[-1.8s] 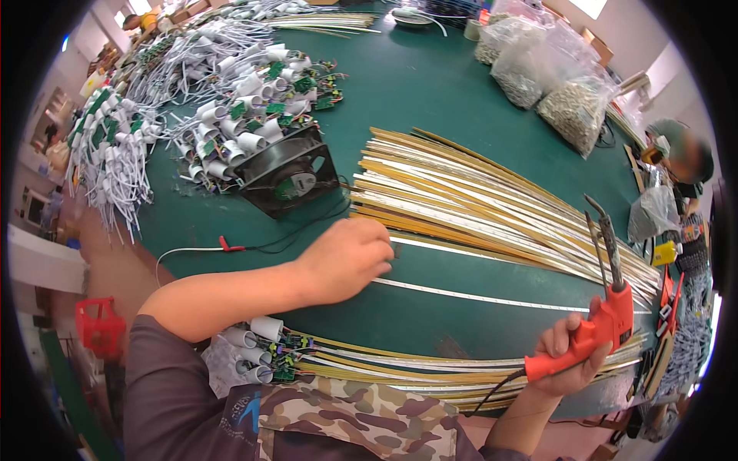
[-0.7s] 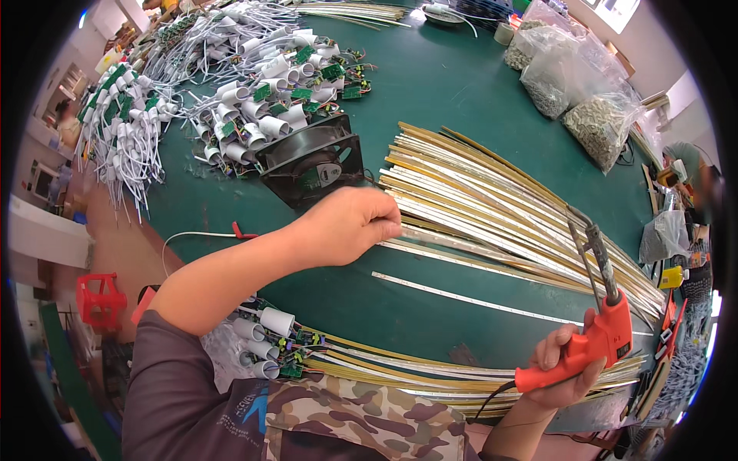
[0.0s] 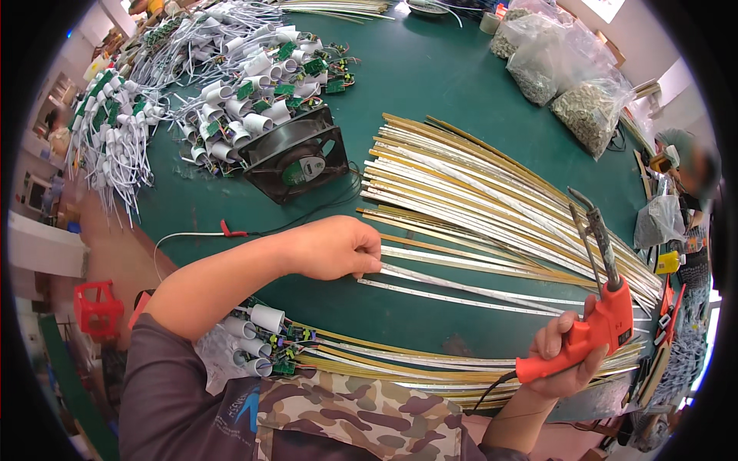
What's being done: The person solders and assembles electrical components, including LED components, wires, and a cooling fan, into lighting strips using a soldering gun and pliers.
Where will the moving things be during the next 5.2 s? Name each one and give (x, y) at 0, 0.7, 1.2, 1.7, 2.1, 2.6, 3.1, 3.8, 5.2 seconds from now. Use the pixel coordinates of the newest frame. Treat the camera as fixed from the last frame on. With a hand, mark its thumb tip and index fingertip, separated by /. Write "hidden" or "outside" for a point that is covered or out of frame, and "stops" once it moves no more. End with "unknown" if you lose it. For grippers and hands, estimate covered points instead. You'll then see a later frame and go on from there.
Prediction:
red soldering gun: (605, 319) (604, 321) (603, 318) (598, 319) (604, 315) (601, 310) (578, 233) (551, 296) (532, 269)
white end cap with cable and circuit board: hidden hidden hidden hidden hidden (227, 132) (169, 87) (379, 326) (380, 332)
long white LED strip: (490, 292) (492, 290) (487, 293) (467, 293) (580, 325) stops
long white LED strip: (488, 295) (469, 300) stops
left hand: (377, 270)/(369, 270) (383, 268)/(377, 263) (374, 264)/(369, 259) (361, 297)/(365, 292) (279, 228)/(283, 223) (222, 143)/(228, 124) (184, 89)/(163, 63) (446, 323)/(460, 278) (429, 319)/(454, 293)
right hand: (608, 346)/(591, 292) (607, 350)/(590, 293) (606, 345)/(588, 290) (606, 350)/(588, 292) (606, 352)/(589, 291) (600, 348)/(581, 290) (602, 345)/(567, 314) (462, 329)/(492, 285) (471, 311)/(481, 277)

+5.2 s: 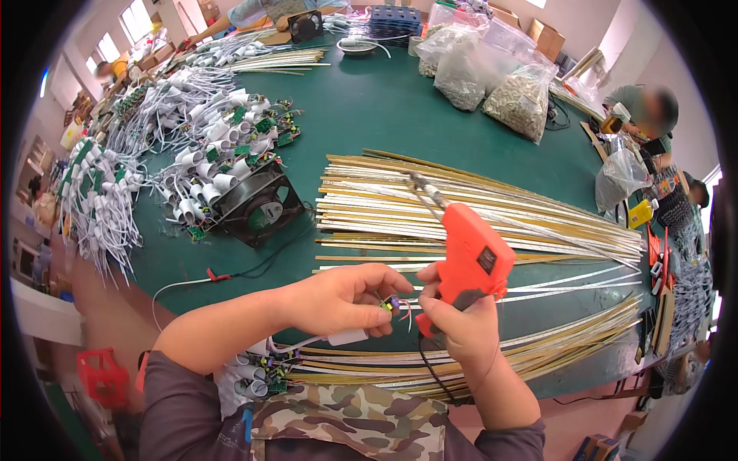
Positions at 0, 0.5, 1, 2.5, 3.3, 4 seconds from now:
red soldering gun: (473, 254) (465, 277) (477, 271) (476, 271) (474, 278) (472, 278)
white end cap with cable and circuit board: (348, 335) (351, 340) (348, 342) (360, 338) (359, 346) (355, 348)
left hand: (386, 316)/(408, 291) (402, 306)/(400, 307) (408, 313)/(405, 314) (406, 305)/(401, 306) (408, 297)/(409, 301) (400, 310)/(396, 307)
right hand: (424, 303)/(428, 273) (411, 314)/(424, 275) (421, 306)/(427, 293) (423, 304)/(432, 282) (420, 311)/(425, 298) (417, 309)/(423, 304)

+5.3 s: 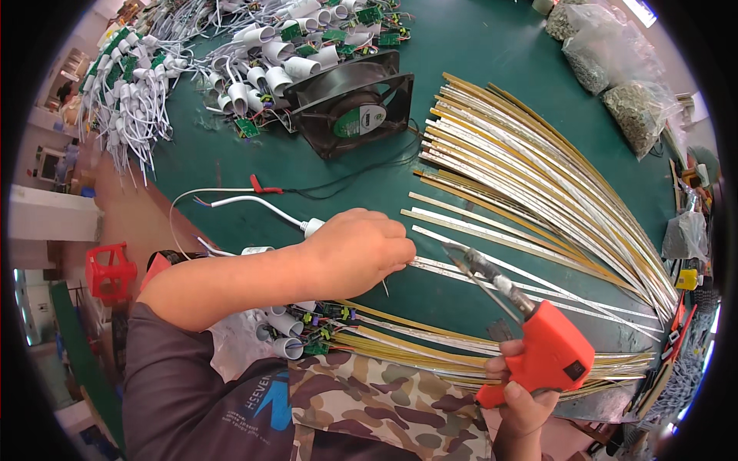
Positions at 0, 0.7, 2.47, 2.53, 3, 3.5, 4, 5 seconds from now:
red soldering gun: (549, 343) (506, 361) (525, 370) (525, 370) (508, 362) stops
right hand: (507, 391)/(523, 337) (470, 399)/(482, 360) (482, 400)/(489, 372) (484, 400)/(494, 368) (475, 398)/(484, 362) (472, 400)/(485, 362) (471, 400)/(487, 362) (474, 398)/(490, 360)

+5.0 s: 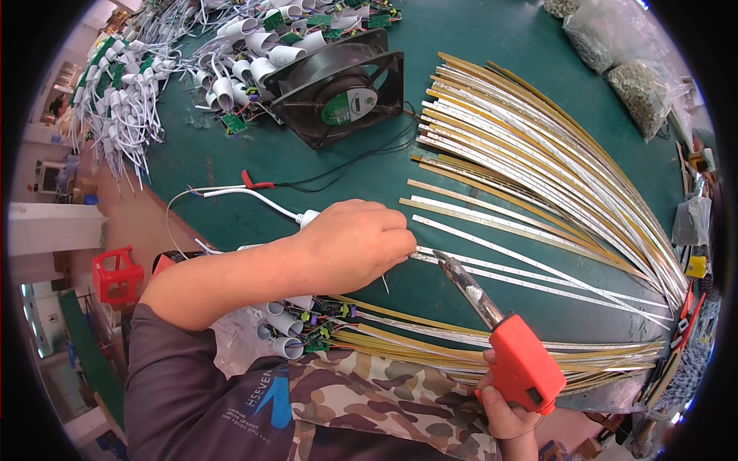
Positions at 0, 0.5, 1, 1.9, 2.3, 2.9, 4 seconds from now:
red soldering gun: (522, 356) (504, 353) (504, 350) (523, 359) (524, 358) (526, 360) (521, 357)
white end cap with cable and circuit board: (309, 219) (312, 219) (310, 219) (311, 219) (309, 218) (306, 218) (310, 237)
right hand: (482, 394)/(499, 355) (474, 391)/(482, 354) (479, 389)/(485, 353) (480, 397)/(496, 358) stops

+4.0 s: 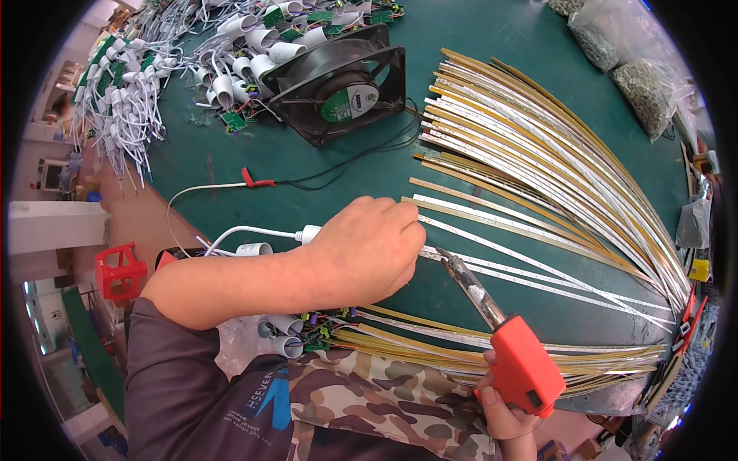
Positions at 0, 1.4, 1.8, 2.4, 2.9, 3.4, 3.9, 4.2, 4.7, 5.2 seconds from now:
red soldering gun: (522, 358) (525, 363) (523, 358) (523, 356) (519, 358) (506, 357) (505, 359) (504, 359) (529, 365) (522, 360)
right hand: (480, 395)/(495, 357) (482, 394)/(492, 362) (480, 394)/(492, 362) (482, 393)/(493, 360) (482, 395)/(494, 360) (471, 394)/(477, 372) (469, 398)/(473, 375) (470, 398)/(475, 374) (490, 397)/(499, 367) (482, 396)/(486, 381)

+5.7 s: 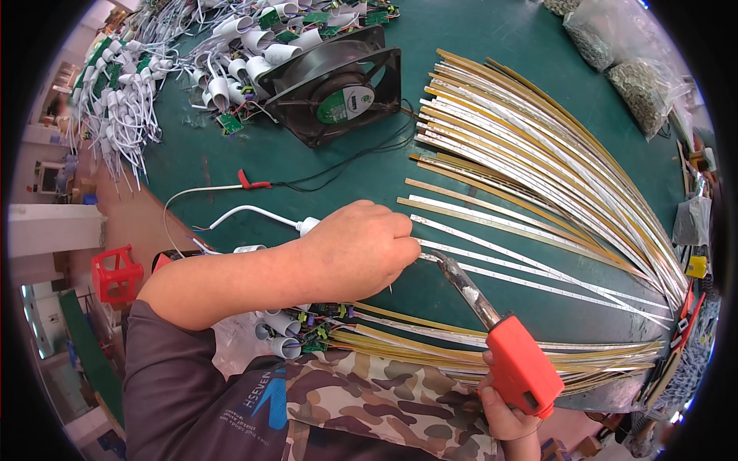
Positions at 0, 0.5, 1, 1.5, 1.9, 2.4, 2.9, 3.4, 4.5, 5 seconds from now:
white end cap with cable and circuit board: (308, 227) (306, 225) (306, 227) (308, 223) (310, 222) (310, 222) (309, 222) (309, 223) (295, 293) (294, 296)
left hand: (395, 262)/(398, 258) (398, 259)/(405, 253) (402, 257)/(400, 250) (404, 249)/(401, 250) (404, 249)/(401, 249) (403, 251)/(399, 249) (403, 251)/(397, 250) (403, 251)/(397, 250) (374, 271)/(386, 263) (375, 269)/(388, 261)
right hand: (484, 395)/(495, 356) (486, 392)/(497, 354) (486, 391)/(496, 355) (484, 389)/(493, 354) (474, 390)/(478, 368) (483, 389)/(491, 362) (485, 392)/(495, 357) (483, 393)/(496, 355) (483, 396)/(503, 355) (483, 396)/(502, 355)

